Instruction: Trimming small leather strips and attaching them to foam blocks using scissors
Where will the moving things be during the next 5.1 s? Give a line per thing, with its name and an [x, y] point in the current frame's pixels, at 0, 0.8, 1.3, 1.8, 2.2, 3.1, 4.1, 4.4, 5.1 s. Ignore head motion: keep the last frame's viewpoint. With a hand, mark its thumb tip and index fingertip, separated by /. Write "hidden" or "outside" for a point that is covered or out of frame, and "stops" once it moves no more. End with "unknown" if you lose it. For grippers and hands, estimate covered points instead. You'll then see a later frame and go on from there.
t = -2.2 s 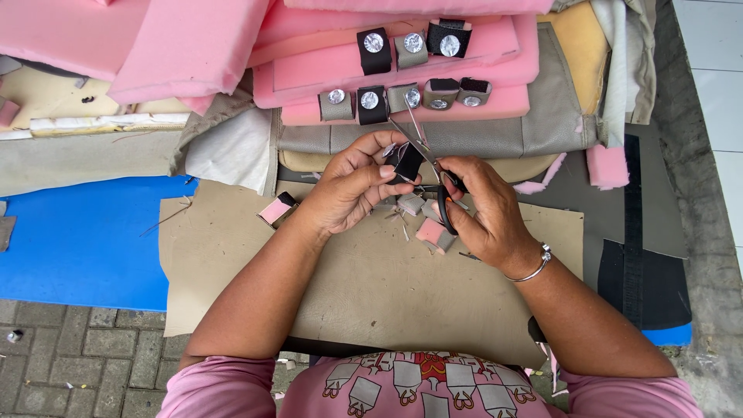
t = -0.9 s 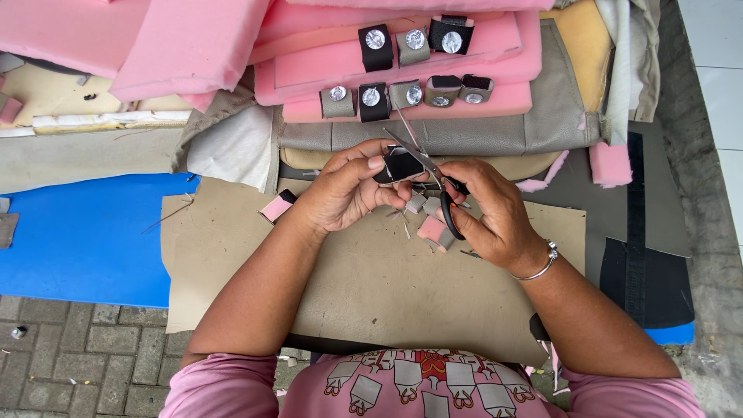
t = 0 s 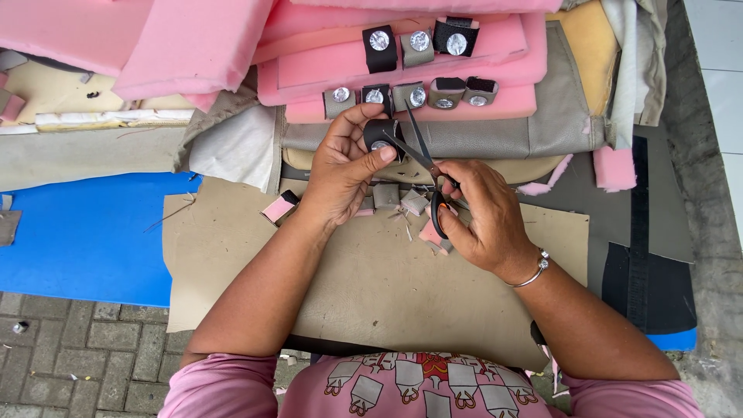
black leather block with rhinestone: [382, 138] [388, 135] [385, 134] [393, 145] [395, 141] [400, 151] [405, 163] [403, 164] [401, 176]
left hand: [394, 151]/[379, 108] [401, 154]/[373, 99] [389, 146]/[373, 103] [369, 129]/[394, 113] [387, 142]/[389, 118] [390, 155]/[394, 128] [397, 163]/[406, 139] [393, 162]/[404, 140] [392, 174]/[410, 159]

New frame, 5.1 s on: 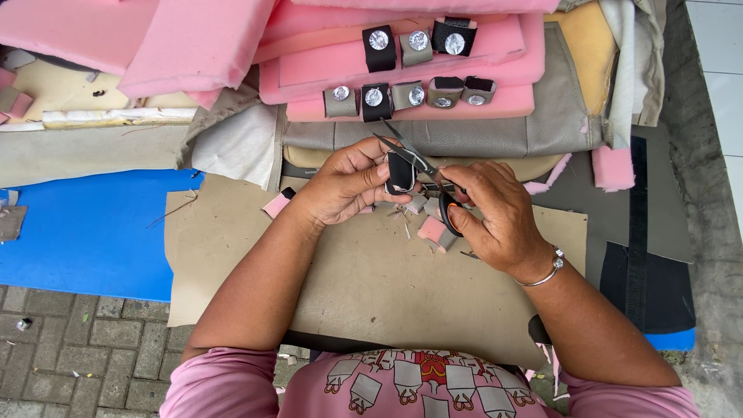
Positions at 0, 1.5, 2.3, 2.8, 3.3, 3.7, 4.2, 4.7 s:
black leather block with rhinestone: [399, 173] [394, 188] [394, 198] [395, 201] [394, 155] [393, 159] [395, 159] [389, 138]
left hand: [390, 171]/[408, 156] [388, 174]/[409, 168] [394, 185]/[410, 186] [394, 189]/[412, 189] [387, 157]/[393, 133] [390, 156]/[404, 143] [387, 153]/[400, 139] [390, 150]/[382, 131]
right hand: [444, 204]/[438, 172] [444, 213]/[436, 183] [442, 216]/[432, 188] [442, 211]/[435, 177] [437, 212]/[436, 168] [438, 215]/[431, 172] [445, 204]/[433, 174] [443, 193]/[441, 162]

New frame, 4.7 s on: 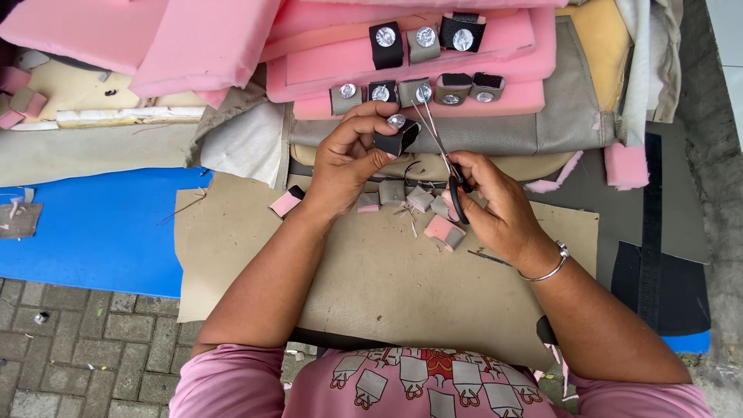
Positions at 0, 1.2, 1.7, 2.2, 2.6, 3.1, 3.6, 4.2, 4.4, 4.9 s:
black leather block with rhinestone: [396, 136] [419, 147] stops
left hand: [397, 148]/[389, 129] [415, 166]/[407, 145] [411, 165]/[402, 147] [412, 165]/[403, 150] [411, 167]/[404, 151] [412, 164]/[407, 152] [414, 167]/[409, 155] [411, 165]/[408, 156] [413, 165]/[410, 157] [412, 159]/[414, 159]

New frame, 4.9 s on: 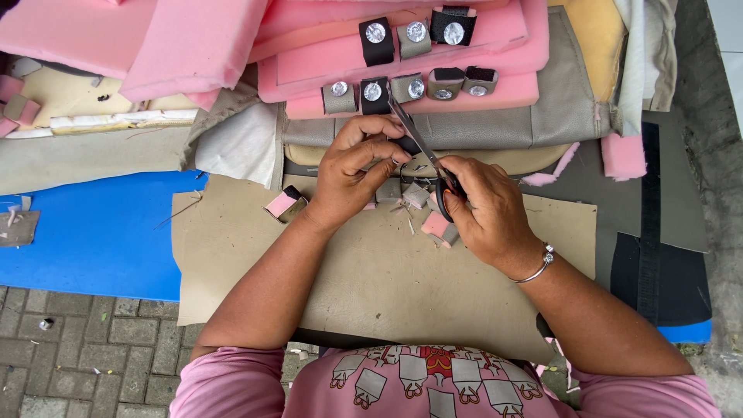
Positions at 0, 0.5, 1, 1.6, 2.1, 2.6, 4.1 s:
black-handled scissors: [434, 163] [447, 153] [449, 141] [459, 136] [456, 141] [446, 147] [422, 173]
black leather block with rhinestone: [405, 146] [394, 124] [335, 95] [333, 47] stops
grey leather block with rhinestone: [339, 96] [339, 96] [339, 96] [339, 96] [340, 99] [338, 105] [387, 158]
left hand: [404, 156]/[406, 156] [382, 130]/[381, 103] [328, 101]/[306, 77] [323, 66]/[320, 40] [337, 106]/[321, 85] [347, 122]/[319, 106] [383, 170]/[383, 137]
right hand: [445, 187]/[441, 160] [444, 179]/[451, 149] [448, 177]/[456, 146] [459, 175]/[466, 143] [456, 175]/[464, 142] [451, 182]/[452, 149] [432, 204]/[425, 177]

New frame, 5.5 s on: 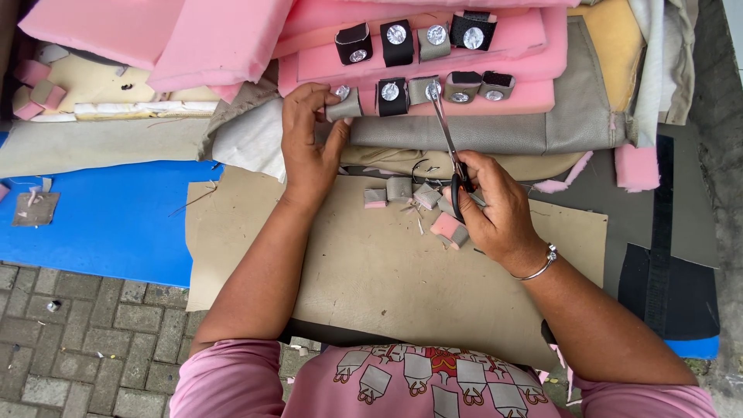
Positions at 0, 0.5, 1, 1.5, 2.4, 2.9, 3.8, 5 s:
black-handled scissors: [454, 159] [446, 158] [448, 158] [452, 162] [464, 172] [445, 194] stops
grey leather block with rhinestone: [342, 104] [354, 96] [358, 98] hidden hidden hidden hidden hidden
black leather block with rhinestone: [392, 96] [392, 96] [392, 96] [393, 105] [395, 130] [408, 153] [377, 192] [384, 181]
left hand: [349, 115]/[336, 98] [351, 111]/[344, 102] [376, 119]/[362, 96] [387, 123]/[381, 100] [373, 135]/[380, 111] [402, 173]/[396, 120] [384, 196]/[414, 189] [399, 192]/[402, 168]
right hand: [452, 186]/[457, 156] [448, 190]/[454, 157] [457, 186]/[457, 155] [452, 184]/[459, 153] [497, 195]/[483, 169] [474, 169]/[465, 155] [480, 149]/[476, 140] [480, 150]/[476, 140]

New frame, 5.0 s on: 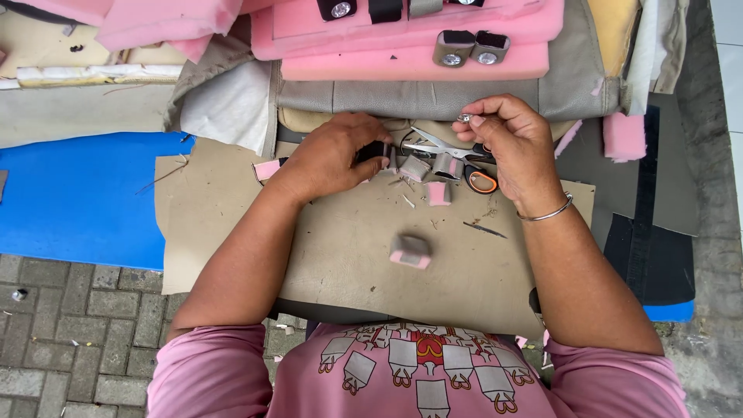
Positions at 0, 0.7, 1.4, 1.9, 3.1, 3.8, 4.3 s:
black leather block with rhinestone: [371, 152] [359, 154] [347, 155] [347, 155] [347, 155] [357, 147] [375, 130]
grey leather block with rhinestone: [448, 166] [448, 166] [438, 147] [416, 125] [409, 49] stops
left hand: [387, 165]/[390, 139] [383, 176]/[390, 142] [426, 145]/[430, 136] [405, 124]/[404, 118] [396, 68]/[396, 45] [348, 148]/[356, 119] [374, 168]/[379, 131]
right hand: [473, 118]/[468, 107] [463, 131]/[457, 121] [475, 118]/[468, 109] [458, 129]/[451, 124] [448, 135]/[440, 131] stops

